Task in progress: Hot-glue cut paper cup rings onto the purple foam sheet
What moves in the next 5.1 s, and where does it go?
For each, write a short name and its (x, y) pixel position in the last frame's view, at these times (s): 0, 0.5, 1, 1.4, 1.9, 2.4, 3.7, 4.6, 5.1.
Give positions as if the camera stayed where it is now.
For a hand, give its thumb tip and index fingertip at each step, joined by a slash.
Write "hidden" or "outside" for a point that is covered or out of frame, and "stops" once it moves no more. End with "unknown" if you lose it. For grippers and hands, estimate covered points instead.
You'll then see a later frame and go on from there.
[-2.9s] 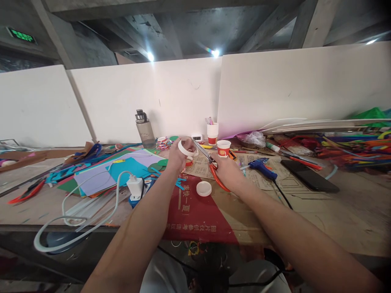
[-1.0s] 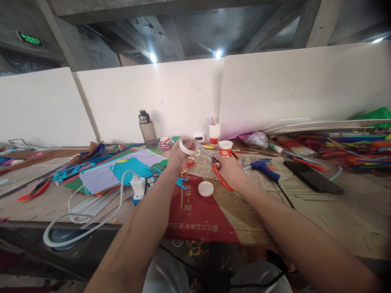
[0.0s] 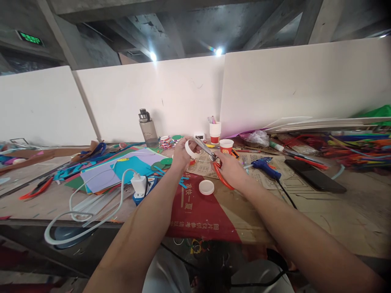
white paper cup ring: (192, 148) (191, 148) (190, 147) (193, 149) (193, 149) (200, 151) (193, 146) (191, 143) (190, 142)
scissors with red and yellow handles: (216, 160) (216, 161) (216, 161) (217, 161) (216, 162) hidden (229, 160) (239, 174) (239, 183)
left hand: (199, 141)/(196, 143) (200, 141)/(195, 146) (199, 141)/(195, 146) (201, 143)/(197, 147) (201, 144)/(197, 148) (198, 152)/(195, 153) (197, 143)/(192, 147) (190, 140)/(191, 144) (183, 138)/(188, 143)

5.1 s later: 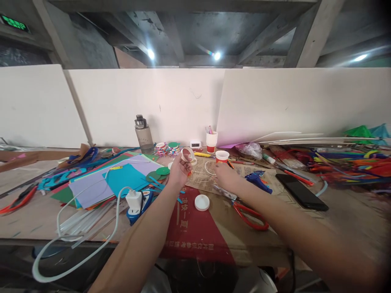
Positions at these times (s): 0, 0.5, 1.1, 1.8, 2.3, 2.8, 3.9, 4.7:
white paper cup ring: (188, 156) (171, 154) (189, 155) (209, 160) (207, 163) (211, 167) (209, 165) (211, 172)
thin white paper trimming: (210, 168) (207, 195) (197, 282) hidden hidden hidden hidden hidden
left hand: (182, 152)/(186, 156) (167, 152)/(172, 155) (190, 153)/(190, 160) (209, 170)/(205, 157) (207, 165)/(204, 164) (207, 164)/(207, 168) (207, 165)/(206, 165) (210, 166)/(207, 172)

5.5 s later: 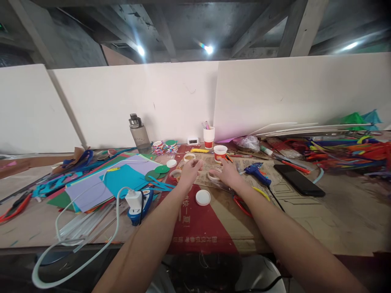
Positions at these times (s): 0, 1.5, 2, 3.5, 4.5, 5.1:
scissors with red and yellow handles: (238, 195) (238, 195) (238, 195) (235, 195) (219, 201) (219, 201)
white paper cup bottom: (203, 197) (203, 197) (213, 164) (188, 157) (197, 163) (202, 165)
left hand: (203, 160)/(202, 164) (193, 156)/(192, 158) (196, 157)/(196, 161) (179, 152)/(189, 149) (192, 154)/(198, 157) (196, 155)/(204, 158)
right hand: (211, 171)/(218, 159) (202, 209)/(195, 194) (210, 166)/(210, 163) (240, 202)/(239, 188) (202, 171)/(201, 153) (200, 177)/(199, 155)

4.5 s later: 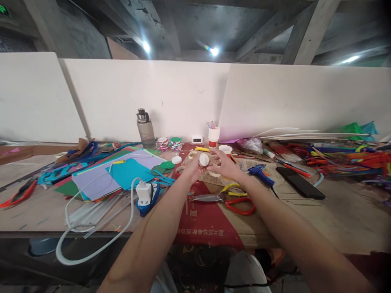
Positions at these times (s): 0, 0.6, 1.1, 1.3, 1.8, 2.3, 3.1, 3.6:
white paper cup bottom: (203, 160) (208, 162) (221, 160) (220, 161) (222, 160) (218, 162) (216, 168) (216, 163)
left hand: (199, 151)/(205, 154) (203, 152)/(210, 156) (209, 159)/(209, 163) (211, 164)/(210, 162) (217, 176)/(214, 176) (214, 177)/(215, 167) (214, 179)/(212, 162) (213, 176)/(210, 161)
right hand: (208, 168)/(208, 151) (207, 173)/(207, 152) (217, 163)/(217, 154) (218, 164)/(219, 159) (221, 162)/(222, 160) (217, 165)/(215, 158) (213, 173)/(212, 166) (215, 165)/(213, 159)

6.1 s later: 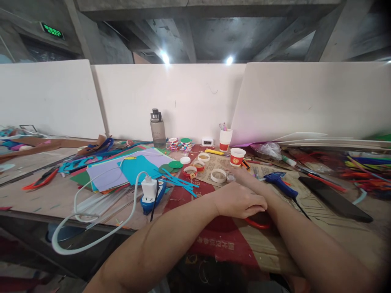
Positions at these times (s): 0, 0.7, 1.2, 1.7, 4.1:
left hand: (262, 211)/(261, 211) (262, 210)/(261, 210) (262, 211)/(262, 210) (263, 211)/(262, 209) (208, 149)/(209, 151)

